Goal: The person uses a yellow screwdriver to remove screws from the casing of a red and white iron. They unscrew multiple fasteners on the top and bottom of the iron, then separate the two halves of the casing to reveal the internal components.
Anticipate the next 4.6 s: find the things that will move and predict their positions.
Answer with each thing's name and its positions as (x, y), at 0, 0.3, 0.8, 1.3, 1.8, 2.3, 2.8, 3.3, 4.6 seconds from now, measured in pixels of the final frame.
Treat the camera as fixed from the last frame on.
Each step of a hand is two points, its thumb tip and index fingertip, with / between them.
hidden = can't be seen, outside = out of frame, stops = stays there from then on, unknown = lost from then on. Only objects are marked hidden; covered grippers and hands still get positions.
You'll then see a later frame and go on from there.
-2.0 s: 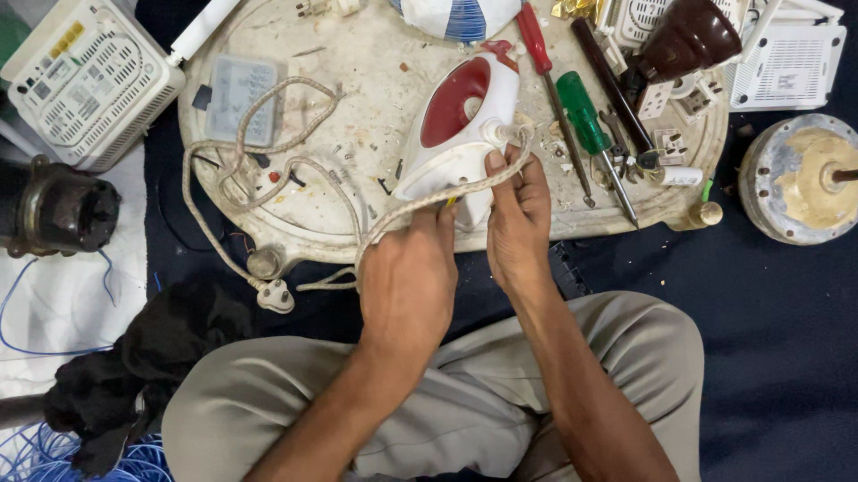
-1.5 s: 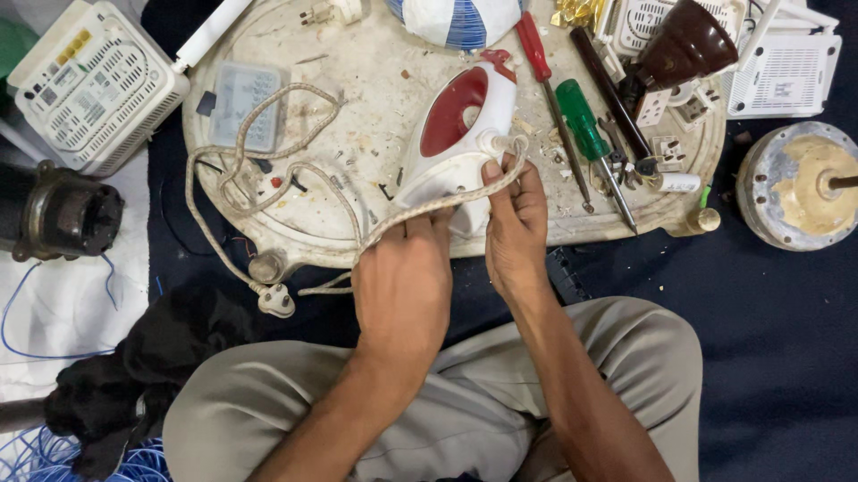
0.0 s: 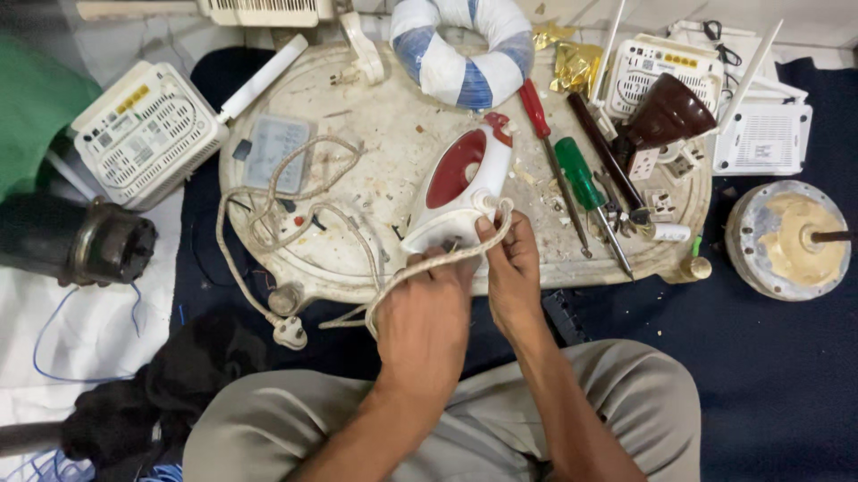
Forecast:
yellow screwdriver: (450, 252) (445, 251) (439, 261) (441, 272) (442, 256) (432, 257) (434, 254) (436, 253) (431, 266)
left hand: (447, 277)/(436, 267) (445, 268)/(433, 266) (443, 273)/(423, 266) (456, 271)/(445, 275) (444, 267)/(432, 282) (434, 266)/(416, 268) (434, 269)/(420, 271) (433, 267)/(422, 271) (425, 291)/(423, 276)

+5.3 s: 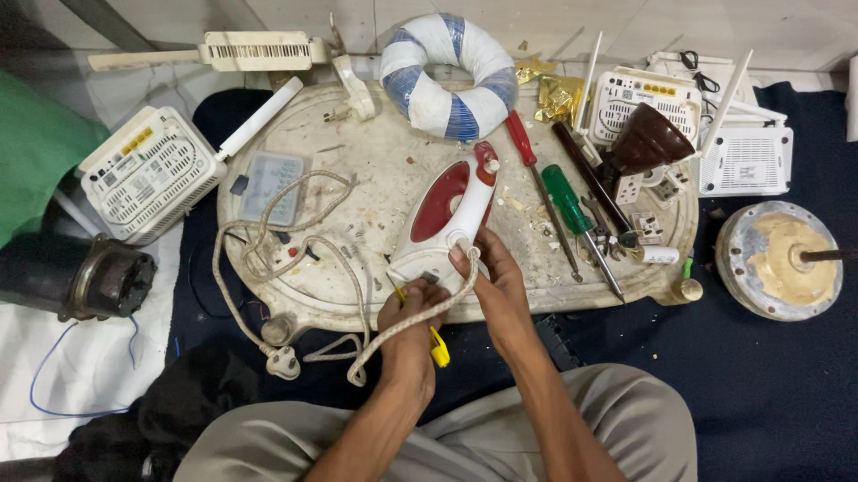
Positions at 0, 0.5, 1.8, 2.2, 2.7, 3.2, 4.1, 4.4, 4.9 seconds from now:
red and white iron body: (449, 214) (466, 197) (473, 193) (476, 199) (485, 198) (481, 202) (478, 210) (474, 210) (470, 199)
yellow screwdriver: (421, 325) (415, 331) (405, 324) (379, 290) (358, 269) (346, 271) (363, 272) (359, 254) (370, 263)
white plastic rear cover of the iron: (425, 269) (402, 282) (416, 280) (413, 272) (380, 250) (349, 219) (375, 207) stops
dark grey iron soleplate: hidden hidden (421, 199) (432, 187) (437, 188) (436, 190) (439, 186) (438, 187) (424, 197)
left hand: (415, 287)/(430, 280) (401, 279)/(417, 271) (412, 285)/(420, 291) (391, 274)/(396, 290) (376, 253)/(368, 271) (343, 244)/(357, 251) (379, 254)/(374, 247) (378, 259)/(368, 265) (382, 244)/(393, 258)
right hand: (454, 259)/(462, 229) (427, 307)/(452, 251) (446, 289)/(473, 237) (449, 276)/(472, 232) (456, 271)/(481, 227) (455, 269)/(475, 231) (456, 271)/(475, 235) (451, 274)/(471, 236) (446, 289)/(464, 240)

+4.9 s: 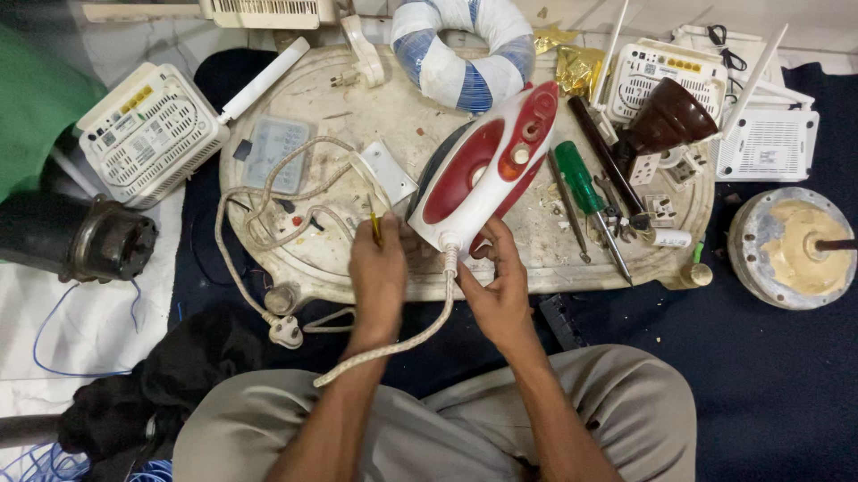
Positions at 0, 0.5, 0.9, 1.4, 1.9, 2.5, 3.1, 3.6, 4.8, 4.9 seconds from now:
red and white iron body: (483, 171) (461, 175) (459, 176) (455, 182) (452, 176) (449, 168) (426, 172) (426, 174) (405, 171) (391, 174)
yellow screwdriver: (377, 234) (424, 266) (451, 343) (494, 231) (475, 215) (451, 203) (385, 206) (389, 217) (414, 222) (440, 245)
dark grey iron soleplate: (436, 167) hidden hidden hidden hidden (485, 189) (479, 193) (488, 198) (485, 192) (490, 208)
left hand: (390, 215)/(401, 230) (428, 238)/(441, 246) (461, 269)/(468, 286) (476, 252)/(484, 210) (453, 235)/(444, 188) (429, 224)/(402, 186) (404, 211)/(365, 202) (414, 214)/(375, 201) (427, 224)/(379, 204) (464, 233)/(413, 199)
right hand: (454, 264)/(475, 214) (460, 261)/(469, 213) (470, 241)/(464, 219) (477, 241)/(467, 232) (463, 253)/(472, 225) (459, 255)/(472, 220) (446, 268)/(451, 223) (458, 262)/(476, 215) (445, 255)/(458, 220) (445, 260)/(458, 218)

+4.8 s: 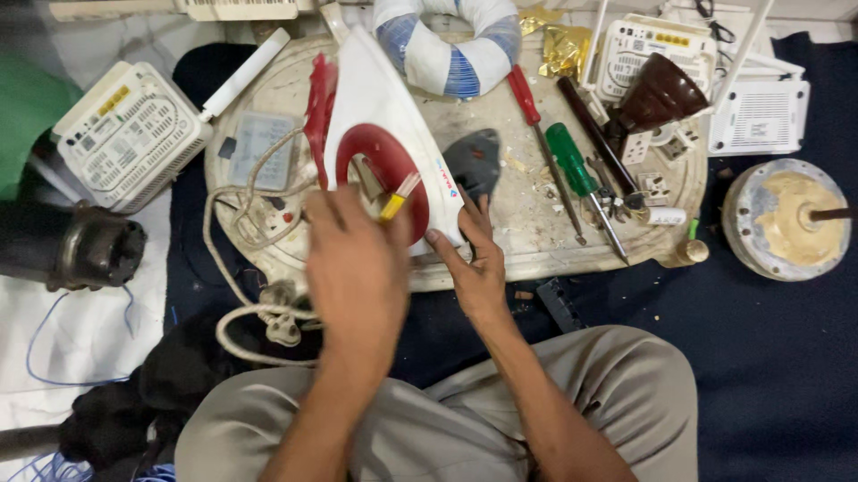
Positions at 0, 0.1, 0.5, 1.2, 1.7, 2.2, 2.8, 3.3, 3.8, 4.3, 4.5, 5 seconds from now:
red and white iron body: (379, 154) (363, 159) (344, 163) (334, 156) (342, 147) (355, 142) (366, 155) (368, 141) stops
yellow screwdriver: (393, 206) (421, 228) (442, 217) (413, 220) (412, 225) (406, 222) (423, 216) (493, 224) (464, 250) (480, 231) (472, 224) (473, 230)
dark grey iron soleplate: (469, 171) (475, 188) (477, 194) (458, 203) (468, 195) (475, 209) (468, 218) (467, 218) (458, 214) (438, 218) stops
left hand: (406, 208)/(357, 190) (444, 215)/(390, 183) (438, 223)/(425, 202) (399, 227)/(406, 209) (403, 240)/(411, 216) (398, 234)/(405, 211) (410, 222)/(422, 199) (470, 257)/(476, 214) (464, 254)/(467, 237) (482, 238)/(476, 207) (479, 231)/(480, 204) (479, 235)/(481, 217)
right hand: (432, 238)/(444, 202) (433, 243)/(443, 200) (440, 260)/(459, 215) (478, 233)/(469, 237) (457, 231)/(456, 237) (455, 246)/(459, 244) (489, 251)/(509, 245) (503, 259)/(524, 222) (482, 260)/(516, 226) (457, 274)/(491, 238) (469, 285)/(489, 244) (470, 288)/(486, 229)

